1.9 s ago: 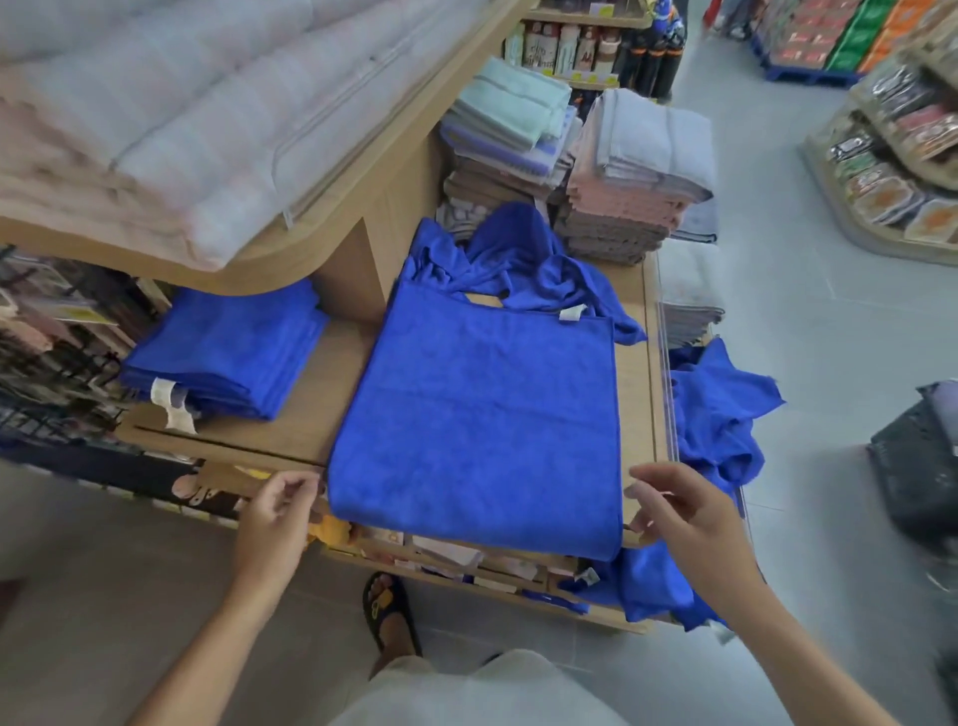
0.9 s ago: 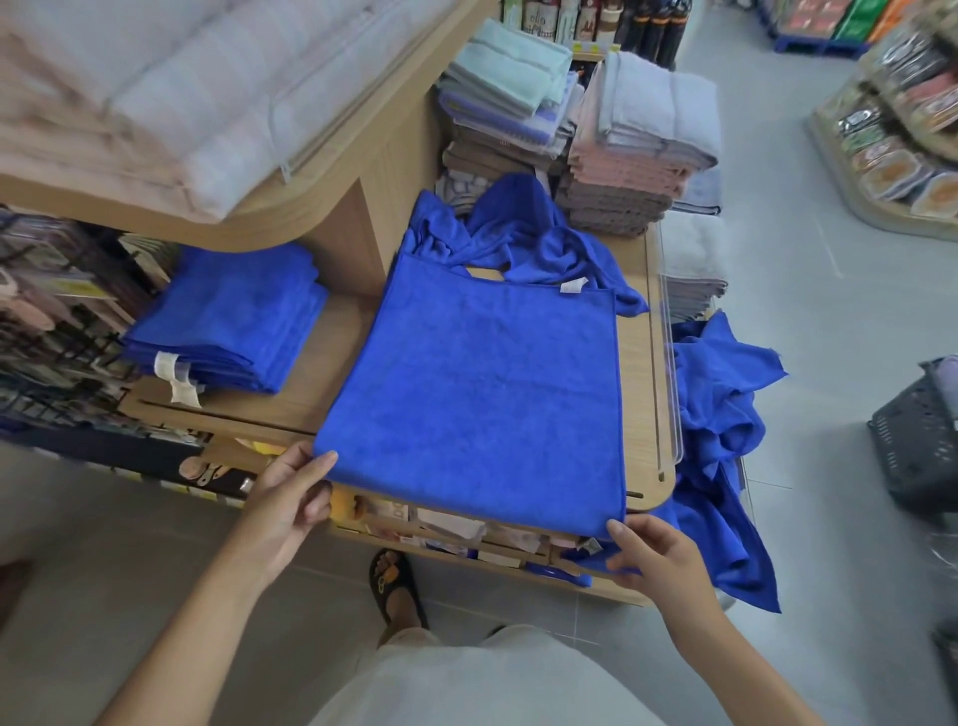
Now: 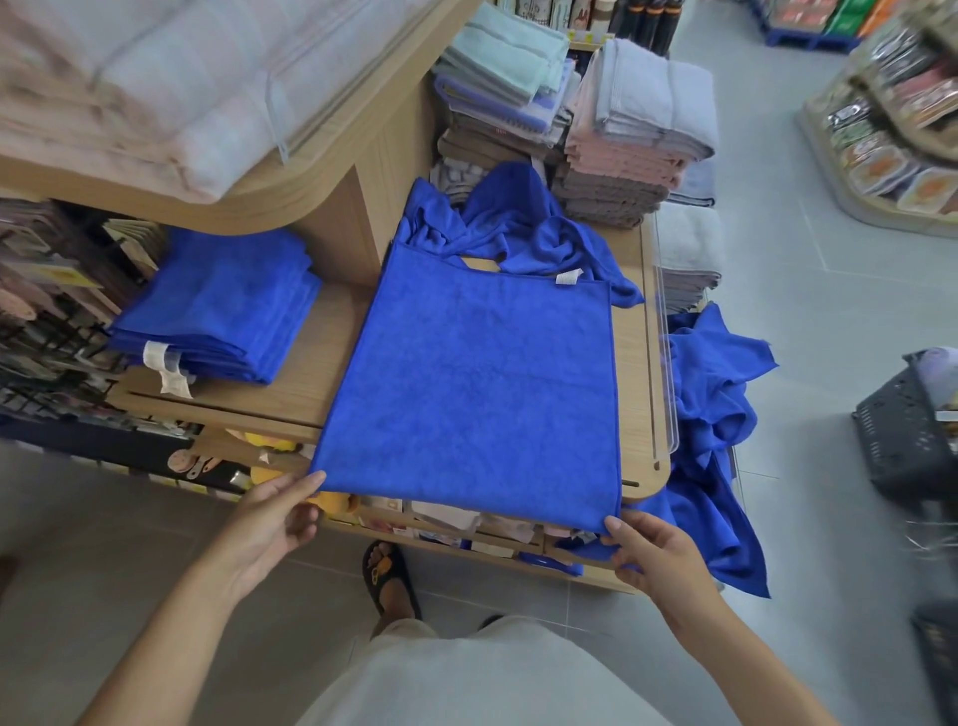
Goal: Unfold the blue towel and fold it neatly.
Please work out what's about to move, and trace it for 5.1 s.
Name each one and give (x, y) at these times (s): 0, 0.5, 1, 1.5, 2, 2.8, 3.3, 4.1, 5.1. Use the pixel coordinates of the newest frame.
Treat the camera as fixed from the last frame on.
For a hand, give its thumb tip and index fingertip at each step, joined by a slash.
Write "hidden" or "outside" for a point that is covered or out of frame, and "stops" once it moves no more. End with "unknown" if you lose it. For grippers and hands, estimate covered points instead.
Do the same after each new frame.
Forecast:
blue towel: (482, 383) (481, 383) (478, 380) (482, 380) (483, 383) (503, 325) (499, 329) (494, 378) (495, 381)
left hand: (324, 481)/(328, 474) (333, 459)/(329, 463) (315, 481)/(307, 473) (378, 322)/(368, 318) (400, 282)/(382, 298) (376, 170)/(387, 167) (349, 218)/(349, 206) (445, 343)/(441, 318) (457, 345)/(450, 309)
right hand: (606, 520)/(601, 519) (609, 522)/(602, 528) (613, 524)/(620, 541) (581, 333)/(578, 322) (596, 299)/(618, 298) (634, 188)/(632, 195) (668, 242)/(670, 232) (522, 349)/(525, 319) (596, 382)/(636, 353)

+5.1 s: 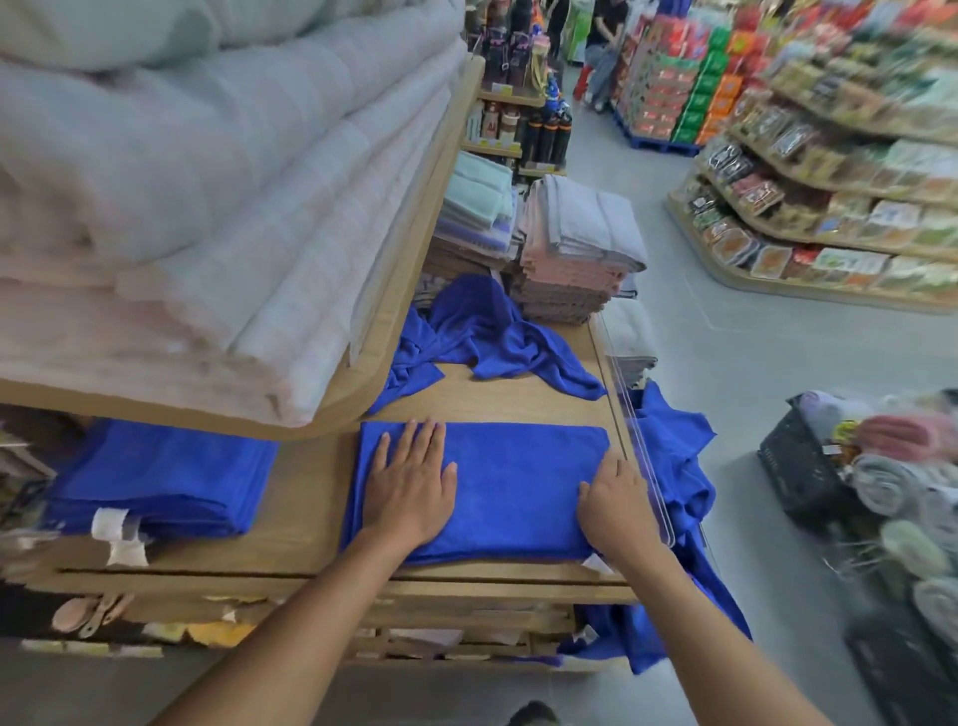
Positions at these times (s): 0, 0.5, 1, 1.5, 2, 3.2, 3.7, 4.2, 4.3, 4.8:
blue towel: (488, 491) (501, 488) (497, 482) (425, 498) (408, 504) (413, 518) (224, 463) (157, 430) (154, 443) (168, 437)
left hand: (450, 461)/(434, 420) (484, 486)/(468, 439) (482, 486)/(467, 438) (366, 472)/(370, 442) (355, 449)/(361, 417) (389, 473)/(325, 431) (198, 438)/(201, 428) (115, 407)/(95, 361) (144, 393)/(130, 341) (167, 404)/(165, 367)
right hand: (585, 481)/(615, 448) (577, 464)/(609, 464) (575, 427)/(582, 430) (420, 420)/(440, 410) (439, 441)/(433, 423) (433, 497)/(435, 479) (305, 428)/(293, 403) (222, 401)/(254, 386) (188, 394)/(231, 356) (186, 428)/(215, 379)

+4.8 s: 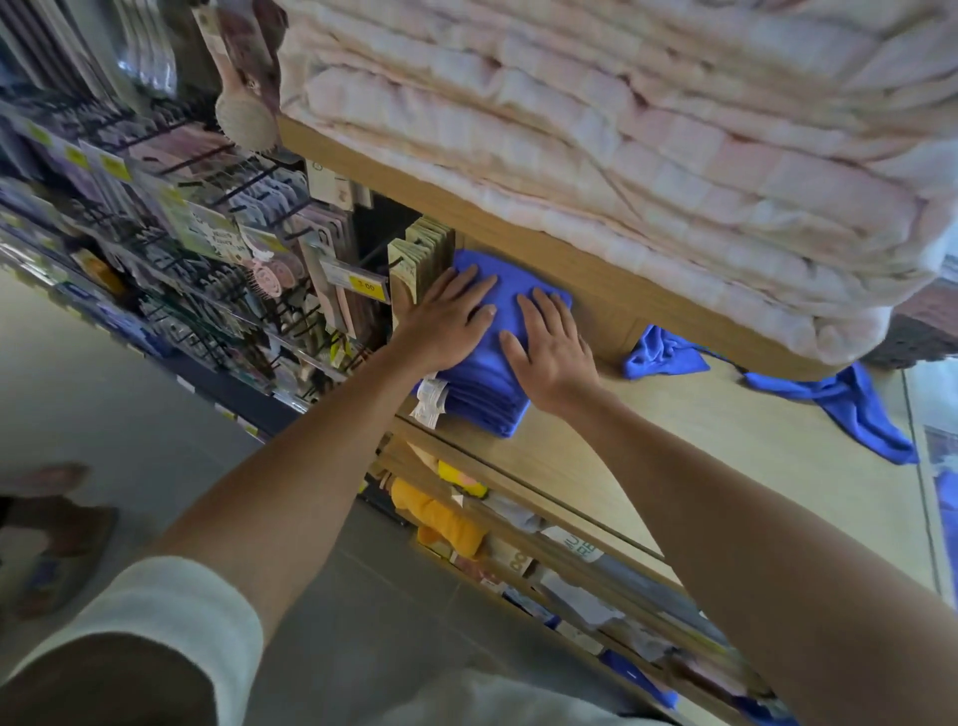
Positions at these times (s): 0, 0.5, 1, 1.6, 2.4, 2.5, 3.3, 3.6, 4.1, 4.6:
blue towel: (497, 332) (468, 330) (545, 363) stops
blue towel: (816, 389) (816, 389) (816, 389) (820, 335) (824, 428) (829, 438) (914, 446) (860, 443) (850, 443) (932, 398)
left hand: (488, 305)/(490, 274) (563, 335)/(558, 325) (733, 408)/(742, 388) (782, 400)/(787, 397) (745, 508)/(752, 510) (740, 475)/(760, 488) (858, 309)/(899, 284) (781, 323)/(795, 345) (776, 304)/(784, 343) (867, 204)/(911, 232)
right hand: (506, 330)/(525, 297) (642, 363)/(638, 367) (845, 494)/(862, 478) (840, 498)/(884, 476) (765, 528)/(773, 501) (773, 522)/(778, 500) (770, 536)/(803, 551) stops

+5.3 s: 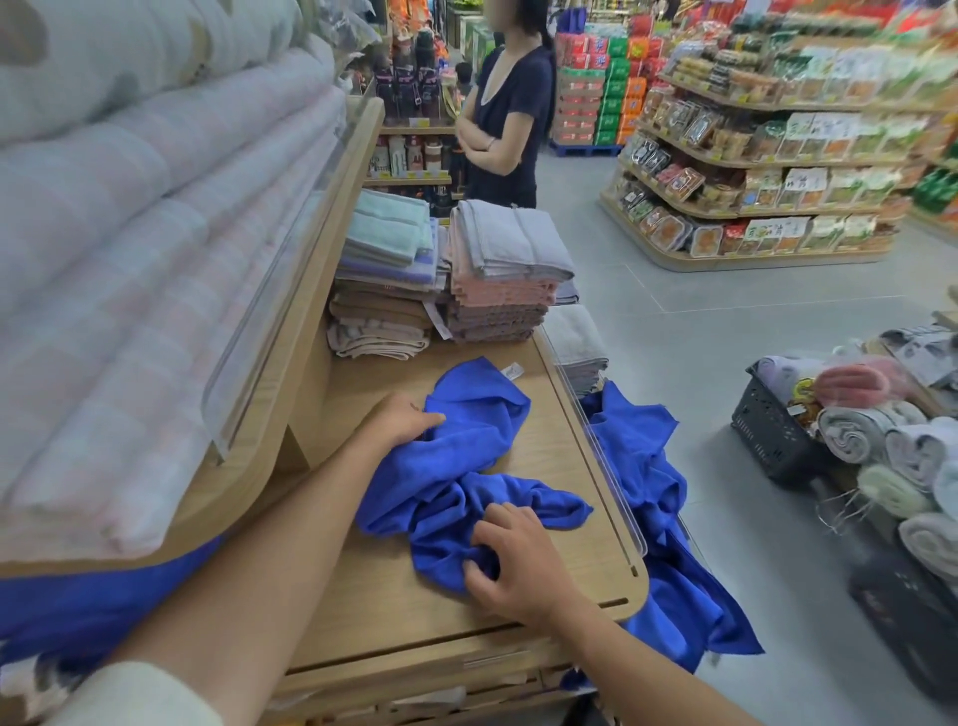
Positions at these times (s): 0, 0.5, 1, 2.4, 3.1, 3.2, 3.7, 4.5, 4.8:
blue towel: (449, 472) (435, 449) (527, 488) (675, 456) (619, 475) (618, 466) (564, 358) (536, 257) (556, 265)
left hand: (440, 418)/(425, 433) (418, 337)/(425, 333) (440, 303)/(453, 306) (455, 263)/(464, 268) (611, 245)/(620, 243) (598, 236)/(609, 227) outside outside outside
right hand: (469, 559)/(489, 557) (471, 504)/(497, 502) (480, 345)/(503, 341) (836, 243)/(862, 197) (635, 238)/(657, 235) (628, 233)/(649, 222) (646, 180)/(652, 154) (659, 269)/(646, 291) (742, 232)/(730, 241)

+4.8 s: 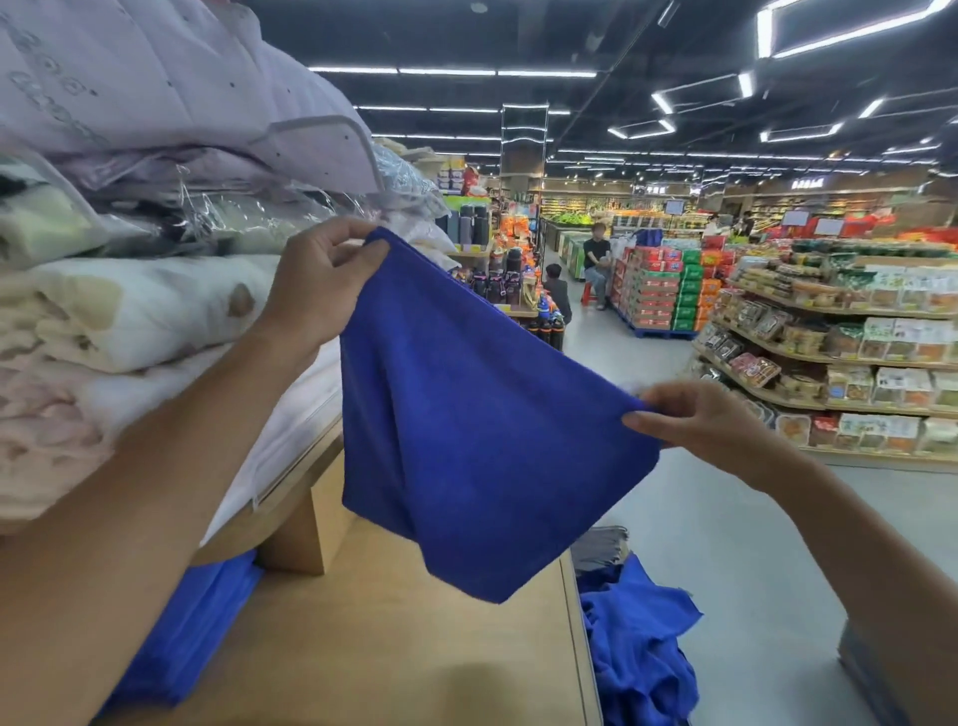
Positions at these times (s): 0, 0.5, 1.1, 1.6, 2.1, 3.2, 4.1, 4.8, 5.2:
blue towel: (479, 427) (463, 591) outside (433, 663) (435, 671) (446, 690) (452, 630) (441, 662) (439, 673)
left hand: (381, 242)/(391, 238) (250, 470)/(259, 460) (237, 617)/(251, 614) (322, 534)/(315, 525) (352, 695)/(341, 644) (360, 549)/(371, 544) (360, 507)/(366, 507) (307, 646)/(321, 630) (365, 642)/(377, 638)
right hand: (623, 420)/(628, 426) (644, 496)/(652, 501) (563, 661)/(563, 668) (532, 537)/(536, 526) (465, 692)/(489, 633) (552, 568)/(547, 562) (552, 512)/(546, 509) (583, 662)/(571, 646) (494, 656)/(485, 648)

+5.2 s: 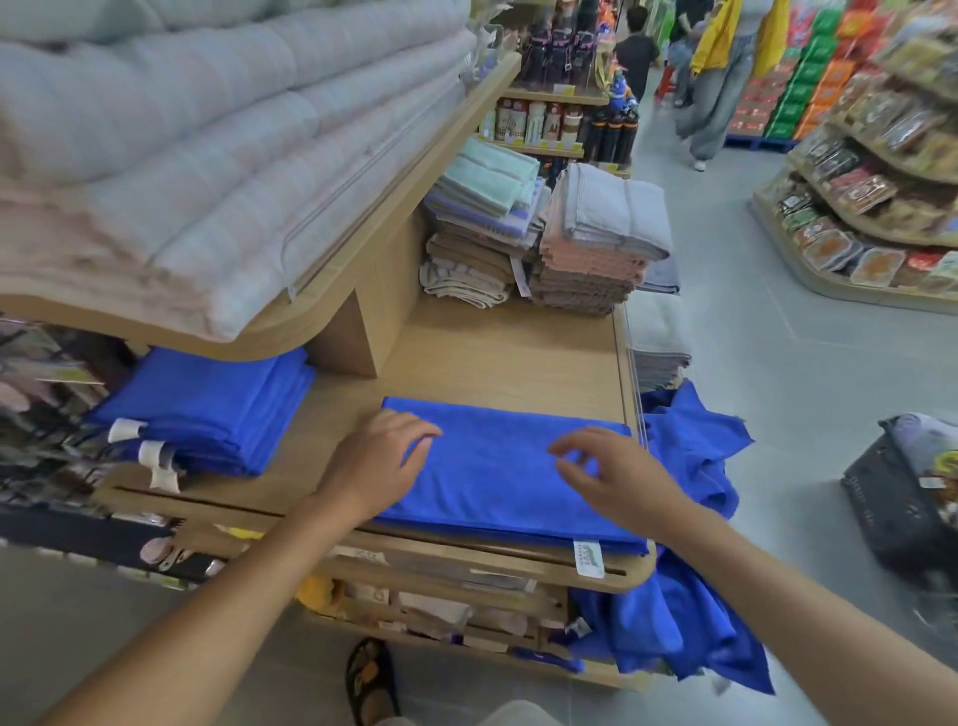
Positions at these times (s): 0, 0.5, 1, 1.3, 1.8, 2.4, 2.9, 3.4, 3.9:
blue towel: (501, 472) (486, 470) (484, 465) (487, 461) (489, 459) (497, 441) (466, 447) (420, 463) (424, 460)
left hand: (426, 440)/(437, 436) (440, 444)/(432, 406) (432, 447)/(417, 404) (445, 442)/(423, 402) (480, 456)/(459, 412) (503, 452)/(465, 409) (441, 423)/(426, 397) (349, 427)/(367, 414) (410, 435)/(393, 396)
right hand: (559, 463)/(548, 455) (447, 445)/(449, 408) (540, 450)/(570, 409) (542, 444)/(571, 405) (568, 440)/(604, 391) (551, 374)/(556, 375) (465, 367)/(474, 362) (363, 419)/(377, 431) (427, 441)/(443, 400)

